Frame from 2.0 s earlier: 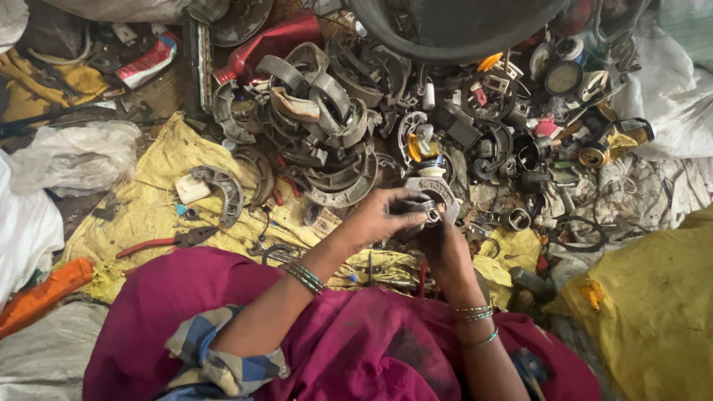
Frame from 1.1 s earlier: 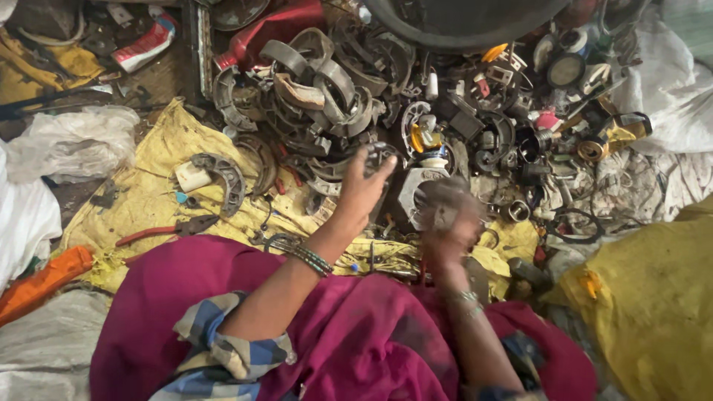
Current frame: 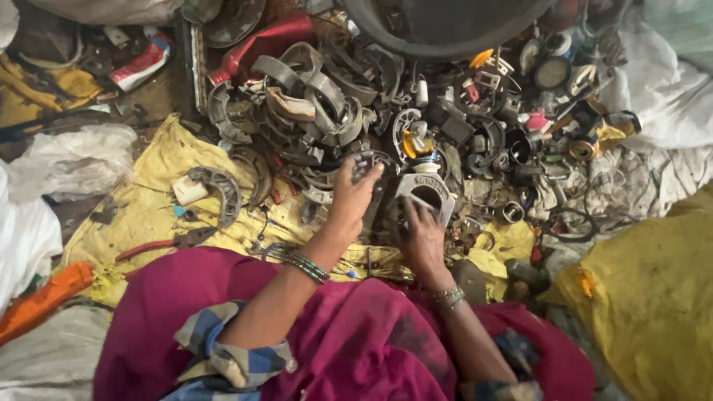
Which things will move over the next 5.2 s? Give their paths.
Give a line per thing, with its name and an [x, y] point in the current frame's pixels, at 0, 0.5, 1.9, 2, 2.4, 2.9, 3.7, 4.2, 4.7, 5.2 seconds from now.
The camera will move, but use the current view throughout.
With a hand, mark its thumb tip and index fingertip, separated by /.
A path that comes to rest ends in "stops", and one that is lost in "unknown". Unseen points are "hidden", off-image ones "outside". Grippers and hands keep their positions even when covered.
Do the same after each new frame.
grooved silver metal piston: [410, 218] [437, 206] [420, 203] [415, 202] [404, 206] [400, 203] [523, 209] [421, 225] [430, 216] [409, 217]
small steel pin piece: [362, 166] [366, 172] hidden hidden hidden hidden [386, 187] hidden hidden hidden
left hand: [383, 170]/[377, 163] [382, 173]/[376, 163] [404, 185]/[413, 182] [412, 192]/[414, 187] [431, 213]/[413, 193] [429, 202]/[411, 194] [402, 170]/[395, 180] [413, 200]/[409, 180] [381, 151]/[383, 145] [378, 149]/[382, 142]
right hand: [399, 222]/[414, 193] [417, 209]/[446, 186] [423, 215]/[430, 197] [420, 220]/[425, 202] [410, 230]/[412, 220] [407, 230]/[407, 222] [503, 205]/[508, 198] [400, 239]/[416, 211] [423, 212]/[442, 194] [394, 212]/[424, 201]

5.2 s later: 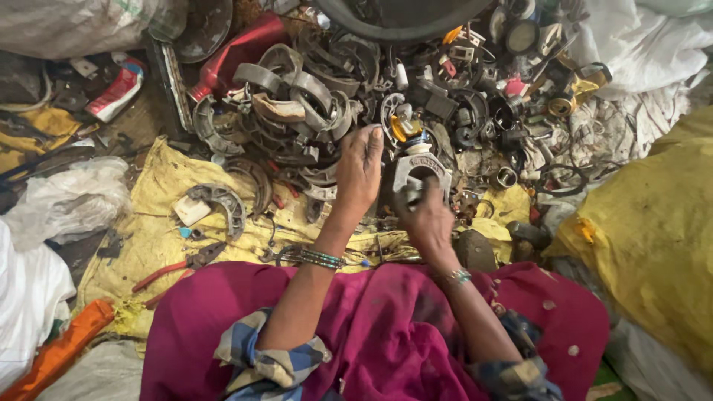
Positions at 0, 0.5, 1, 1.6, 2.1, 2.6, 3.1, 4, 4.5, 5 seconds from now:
grooved silver metal piston: [412, 195] [416, 189] [406, 196] [441, 175] [412, 190] [377, 134] [291, 90] [294, 91] [392, 129] [395, 142]
small dark scrap piece: hidden hidden hidden hidden hidden hidden [382, 165] [423, 118] [348, 16] [348, 16]
left hand: [377, 134]/[377, 127] [378, 135]/[376, 129] [376, 138]/[374, 134] [386, 149]/[380, 145] [420, 205]/[411, 172] [362, 129]/[364, 121] [263, 98]/[260, 92] [268, 101]/[274, 88] [371, 141]/[373, 123] [385, 148]/[389, 132]
right hand: [398, 193]/[423, 178] [402, 187]/[423, 177] [401, 189]/[421, 184] [455, 158]/[442, 168] [444, 179]/[410, 187] [396, 192]/[398, 180] [379, 184]/[375, 165] [413, 131]/[415, 111] [406, 148]/[399, 128] [419, 152]/[409, 143]

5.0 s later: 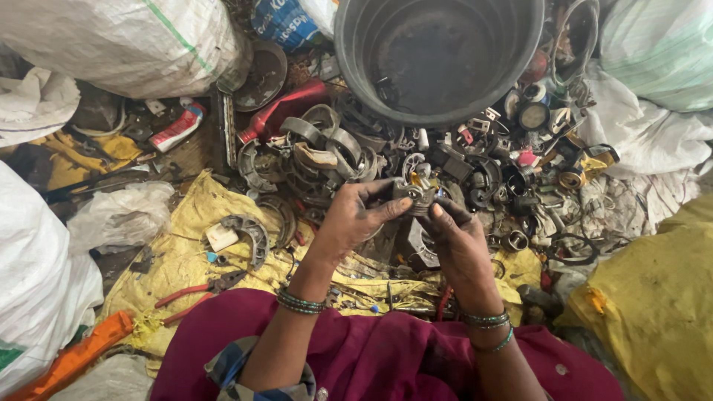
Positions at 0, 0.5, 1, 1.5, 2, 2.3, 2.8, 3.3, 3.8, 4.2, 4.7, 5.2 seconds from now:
grooved silver metal piston: [416, 197] [422, 203] [427, 211] [429, 216] [427, 226] [428, 239] [425, 242] [428, 244] [433, 242] [444, 248] [450, 255] [447, 254]
left hand: [407, 203]/[411, 189] [402, 205]/[405, 197] [416, 218]/[406, 204] [420, 227]/[410, 208] [417, 254]/[437, 214] [420, 263]/[429, 220] [419, 260]/[425, 224] [417, 252]/[427, 224] [427, 267]/[446, 222] [458, 276]/[456, 225] [463, 273]/[459, 234] [461, 273]/[453, 232]
right hand: [438, 208]/[429, 198] [448, 209]/[432, 208] [451, 211]/[430, 214] [448, 216]/[429, 214] [447, 222]/[430, 217] [444, 223]/[426, 223] [442, 227]/[428, 230] [445, 227]/[428, 234] [456, 230]/[438, 226] [471, 235]/[446, 235] [465, 246]/[444, 253] [464, 243]/[440, 247]

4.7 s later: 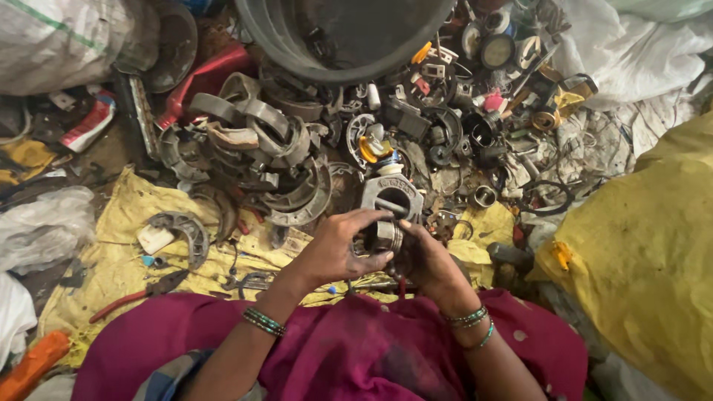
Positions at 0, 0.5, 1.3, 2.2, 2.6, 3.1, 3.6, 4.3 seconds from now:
grooved silver metal piston: [385, 236] [383, 236] [379, 230] [377, 244] [377, 252] [385, 238] [391, 239] [383, 241]
left hand: [391, 259]/[388, 214] [390, 259]/[383, 212] [384, 249]/[382, 216] [376, 259]/[384, 227] [375, 264]/[384, 231] [388, 257]/[388, 206] [394, 265]/[390, 216] [389, 253]/[389, 220]
right hand: [406, 222]/[386, 232] [405, 219]/[382, 226] [399, 235]/[382, 221] [388, 247]/[385, 229] [387, 250]/[384, 233] [402, 234]/[387, 221] [412, 231]/[395, 214] [402, 232]/[390, 217]

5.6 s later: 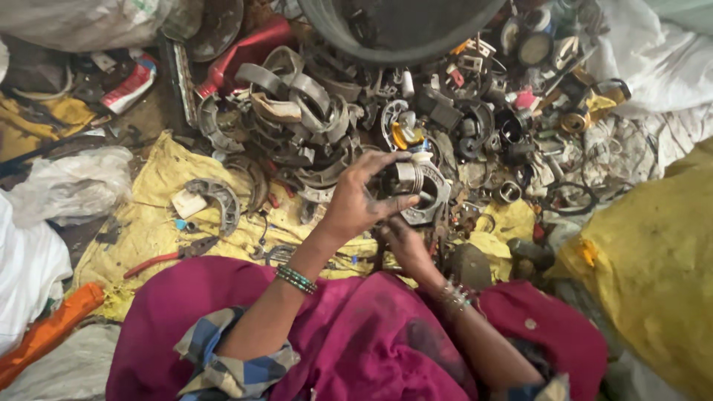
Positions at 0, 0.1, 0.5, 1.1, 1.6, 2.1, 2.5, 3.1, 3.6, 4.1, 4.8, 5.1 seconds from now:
grooved silver metal piston: [408, 178] [405, 175] [402, 179] [402, 188] [399, 191] [397, 190] [393, 167] [405, 182] [404, 188] [401, 192] [408, 185] [407, 186]
thin screwdriver: [380, 250] [397, 231] [433, 204] [432, 203] [429, 207] [424, 213] [399, 247] [429, 205] stops
left hand: [416, 203]/[405, 155] [413, 202]/[403, 156] [410, 206]/[404, 161] [410, 213]/[407, 168] [409, 215]/[401, 171] [405, 213]/[396, 174] [402, 187]/[392, 158] [413, 203]/[402, 171] [412, 207]/[402, 174] stops
right hand: [385, 228]/[386, 223] [414, 210]/[408, 202] [440, 217]/[439, 193] [438, 220]/[437, 195] [440, 229]/[433, 198] [439, 237]/[429, 206] [407, 254]/[394, 234] [438, 222]/[436, 198] [440, 224]/[438, 204] stops

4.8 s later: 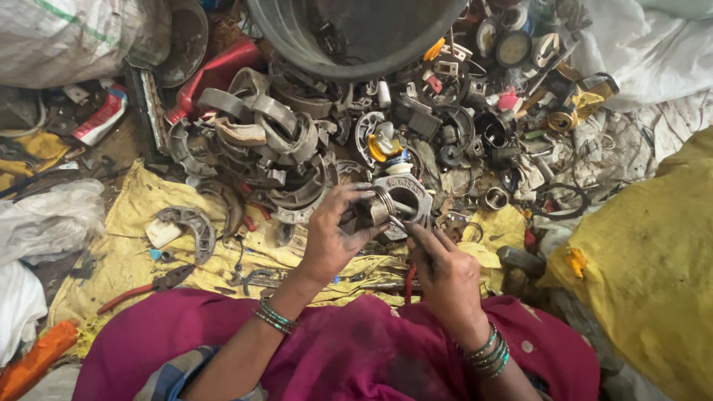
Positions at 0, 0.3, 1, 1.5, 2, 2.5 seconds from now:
grooved silver metal piston: [375, 207] [375, 208] [379, 212] [380, 215] [387, 218] [386, 220]
thin screwdriver: [403, 227] [404, 228] [410, 227] [410, 228] [430, 217] [373, 281]
left hand: [383, 228]/[369, 195] [379, 230]/[365, 198] [376, 237]/[373, 204] [378, 239]/[379, 207] [380, 234]/[389, 220] [380, 241]/[387, 220]
right hand: [415, 246]/[411, 225] [414, 246]/[411, 225] [425, 248]/[419, 225] [424, 250]/[418, 227] [438, 233]/[437, 215] [391, 241]/[389, 228]

